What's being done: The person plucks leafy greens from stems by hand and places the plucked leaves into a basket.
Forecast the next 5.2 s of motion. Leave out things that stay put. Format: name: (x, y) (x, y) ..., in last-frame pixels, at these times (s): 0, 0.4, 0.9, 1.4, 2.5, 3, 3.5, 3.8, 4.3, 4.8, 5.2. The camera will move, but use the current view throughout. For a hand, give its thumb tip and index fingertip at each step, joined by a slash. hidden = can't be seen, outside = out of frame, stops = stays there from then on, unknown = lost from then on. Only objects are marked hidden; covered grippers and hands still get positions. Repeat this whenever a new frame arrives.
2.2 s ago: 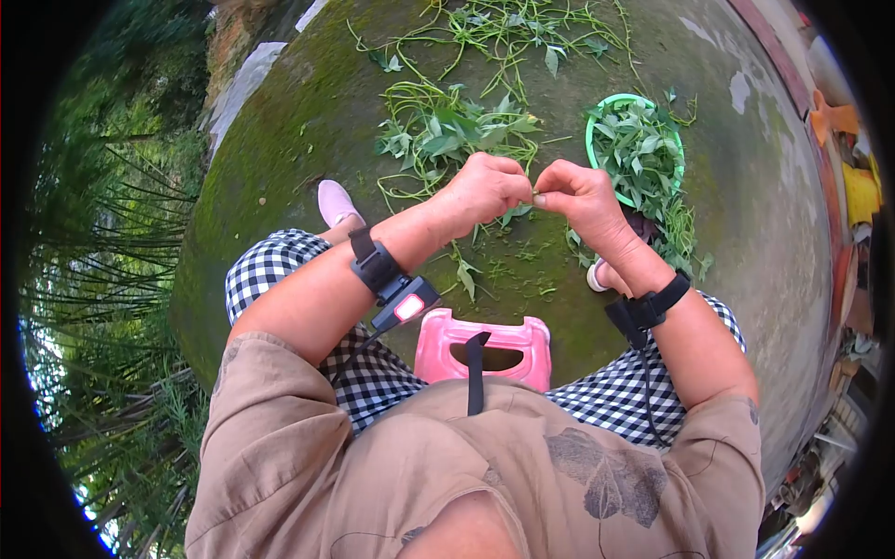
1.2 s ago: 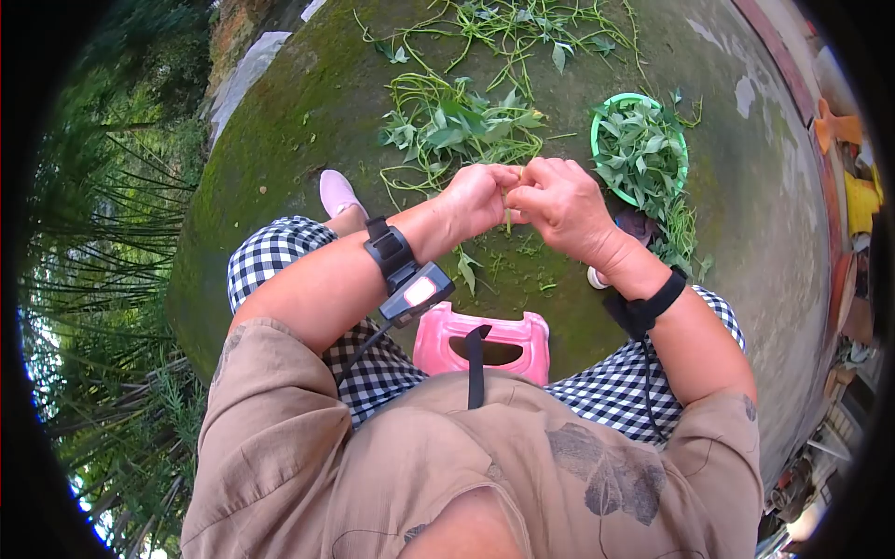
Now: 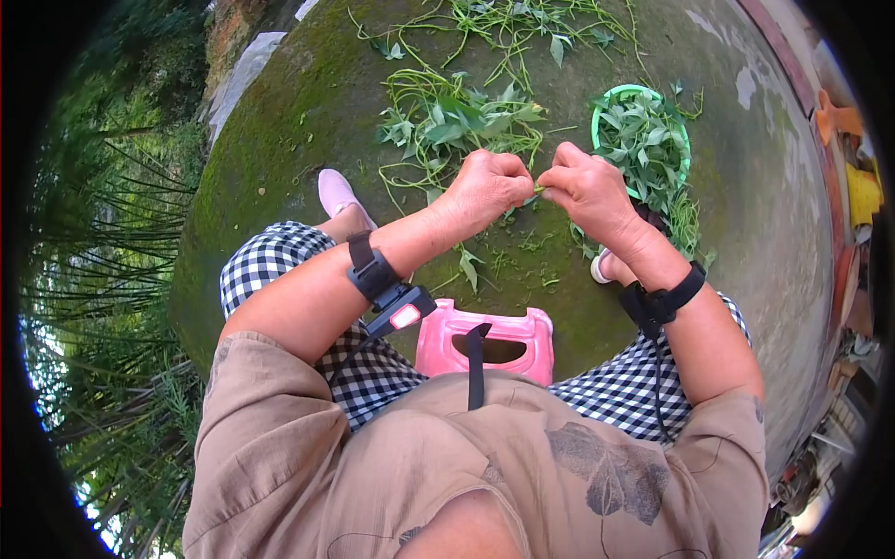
short green leafy stem: (536, 191) (531, 193) (531, 192) (531, 190) (670, 146) hidden hidden hidden hidden hidden hidden
bunch of leafy vines: (473, 122) (473, 122) (473, 122) (473, 122) (473, 122) (473, 122) (473, 122) (392, 147) (382, 472) (464, 300) (482, 262)
left hand: (530, 188)/(524, 195) (528, 182)/(528, 188) (528, 178)/(526, 185) (526, 179)/(526, 185) (502, 259)/(526, 242) (494, 285)/(492, 275) (484, 272)/(497, 255) (470, 205)/(480, 188) (496, 185)/(485, 179) (474, 144)/(504, 152) (526, 158)/(539, 176)
right hand: (549, 193)/(549, 182) (539, 199)/(544, 193) (539, 185)/(541, 178) (548, 186)/(545, 180) (680, 128)/(683, 125) (593, 159)/(593, 156) (514, 149)/(517, 144) (516, 121)/(506, 116) (551, 291)/(485, 204) (533, 153)/(520, 106) (532, 145)/(521, 140)

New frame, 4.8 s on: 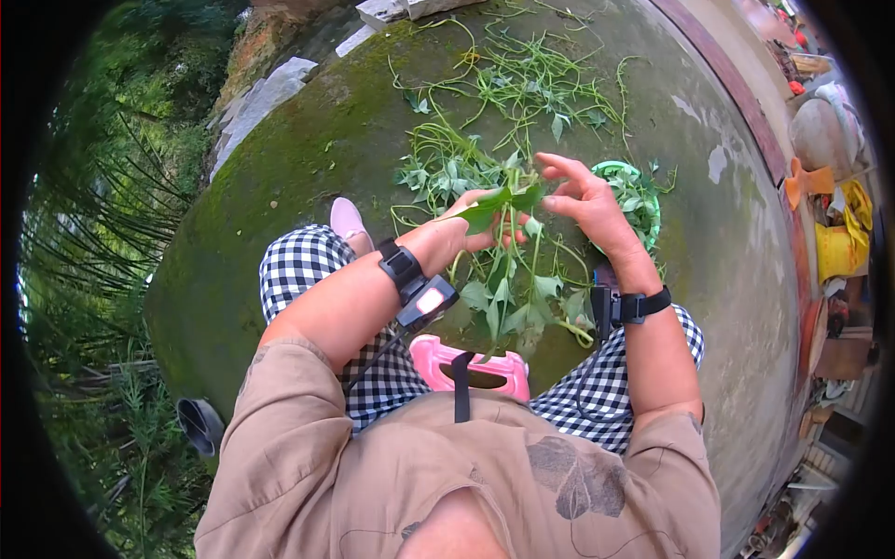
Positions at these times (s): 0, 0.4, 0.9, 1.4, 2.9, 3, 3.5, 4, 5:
bunch of leafy vines: (520, 263) (527, 258) (525, 252) (525, 237) (506, 256) (509, 255) (519, 266) (531, 298) (505, 245)
left hand: (500, 188)/(522, 198) (539, 202)/(546, 217) (555, 218)/(552, 227) (557, 188)/(553, 175) (521, 197)/(520, 200) (517, 195)/(517, 198) (492, 176)/(494, 184) (613, 192)/(613, 175) (506, 198)/(509, 201)
right hand: (550, 195)/(545, 162) (545, 192)/(537, 189) (565, 179)/(560, 173) (559, 182)/(548, 179) (528, 205)/(534, 206) (530, 208)/(534, 207) (539, 219)/(546, 219) (559, 270)/(567, 265) (543, 190)/(543, 193)

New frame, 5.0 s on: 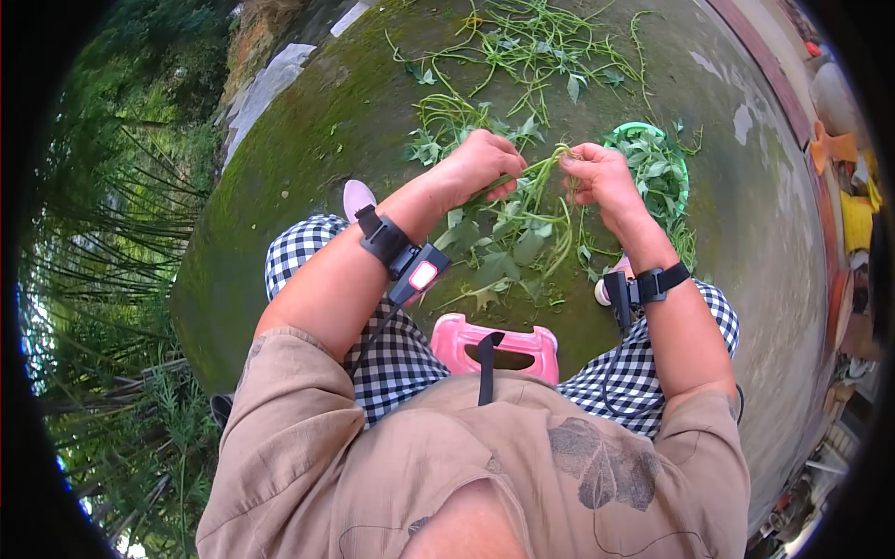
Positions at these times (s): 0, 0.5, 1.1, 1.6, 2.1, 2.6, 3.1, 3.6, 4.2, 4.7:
bunch of leafy vines: (524, 221) (511, 225) (517, 236) (519, 245) (520, 242) (520, 247) (519, 228) (515, 214) (517, 232) (524, 230)
left hand: (522, 170)/(525, 172) (516, 177)/(517, 187) (522, 181)/(519, 181) (521, 186)/(521, 188) (522, 189)/(521, 192) (519, 192)/(515, 189) (471, 115)/(480, 116) (510, 183)/(514, 178) (523, 185)/(533, 191) (505, 176)/(501, 190)
right hand: (562, 158)/(563, 161) (546, 181)/(543, 175) (544, 180)/(544, 180) (538, 185)/(543, 189) (542, 178)/(545, 183) (534, 191)/(541, 189) (559, 162)/(560, 169) (562, 156)/(559, 162) (543, 166)/(544, 170) (539, 175)/(541, 172)

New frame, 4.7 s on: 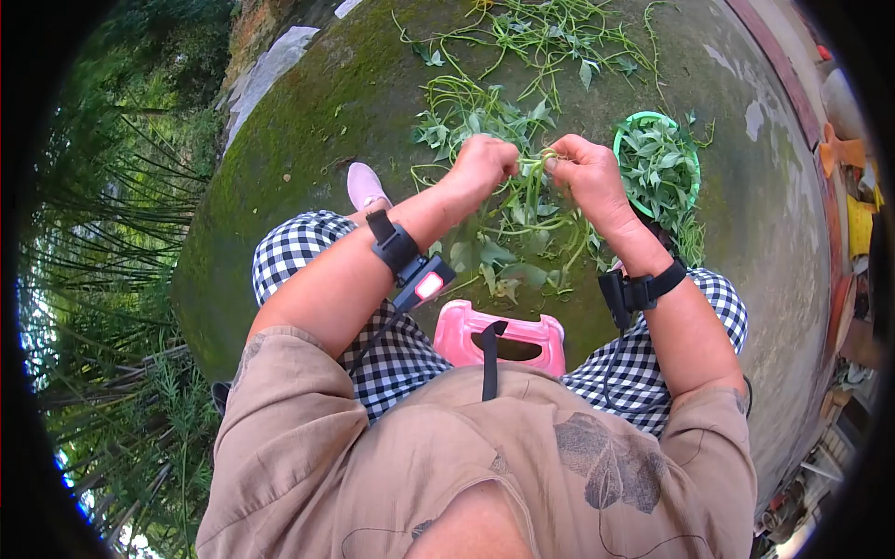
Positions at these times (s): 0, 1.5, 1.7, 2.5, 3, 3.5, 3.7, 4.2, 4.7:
bunch of leafy vines: (531, 219) (613, 155) (609, 157) (577, 182) (534, 194) (549, 175) (555, 159) (541, 137) (517, 146)
left hand: (512, 161)/(508, 175) (424, 63)/(441, 68) (425, 63)/(439, 69) (482, 101)/(494, 94) (446, 90)/(448, 84) (543, 187)/(527, 168) (548, 183)/(539, 166) (526, 120)/(526, 124) (516, 107)/(514, 111)
right hand: (550, 161)/(551, 158) (592, 129)/(578, 138) (595, 129)/(580, 136) (555, 169)/(540, 174) (569, 146)/(572, 138) (569, 122)/(572, 121) (590, 115)/(591, 117) (578, 130)/(580, 111) (561, 182)/(558, 167)

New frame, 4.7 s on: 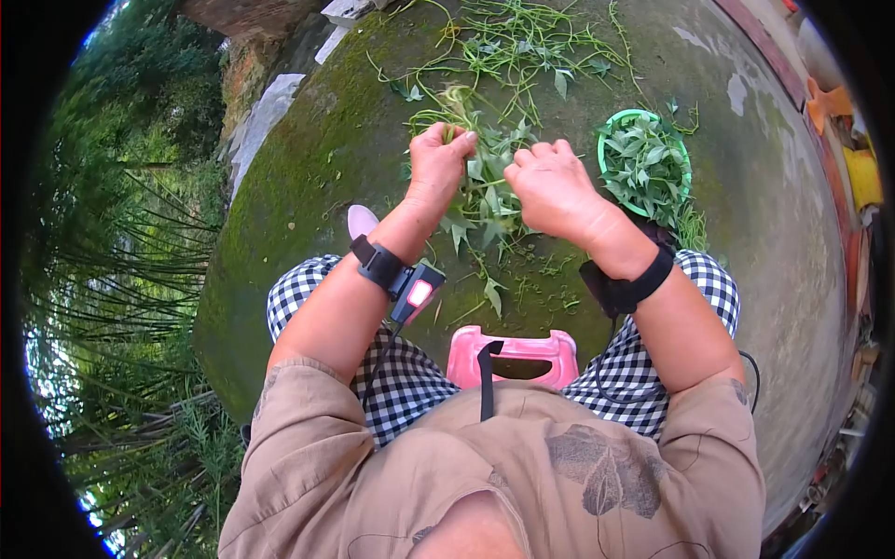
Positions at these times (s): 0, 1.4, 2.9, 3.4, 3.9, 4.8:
bunch of leafy vines: (478, 170) (425, 133) (496, 174) (484, 225) (496, 237) (501, 209)
left hand: (473, 134)/(471, 137) (375, 79)/(391, 90) (473, 133)/(480, 137) (448, 133)/(450, 144) (372, 96)/(377, 109) (456, 101)/(476, 115)
right hand: (524, 198)/(520, 184) (492, 238)/(498, 231) (503, 133)/(501, 124) (466, 193)/(483, 192) (479, 278)/(486, 273) (488, 194)/(476, 172)

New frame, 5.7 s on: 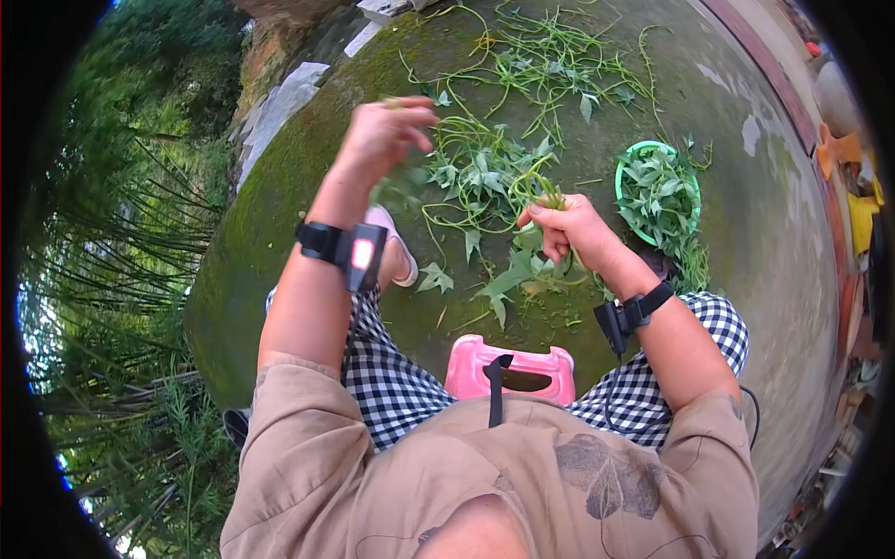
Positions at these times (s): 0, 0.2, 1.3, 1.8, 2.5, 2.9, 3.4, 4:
bunch of leafy vines: (537, 245) (534, 240) (548, 223) (530, 224) (789, 339) (709, 432) (695, 331) hidden
leafy vine sprig: hidden hidden hidden hidden (471, 260) (492, 317) (497, 309) (523, 266)
left hand: (425, 118)/(424, 108) (513, 184)/(512, 181) (522, 168)/(517, 183) (494, 167)/(498, 156) (503, 182)/(505, 187) (511, 248)/(521, 256) (504, 271)/(512, 269) (510, 191)/(536, 196)
right hand: (532, 210)/(528, 227) (527, 210)/(526, 228) (548, 177)/(556, 197) (536, 181)/(533, 205) (842, 325)/(822, 330) (735, 411)/(723, 419) (717, 307)/(708, 316) (739, 314)/(731, 324)

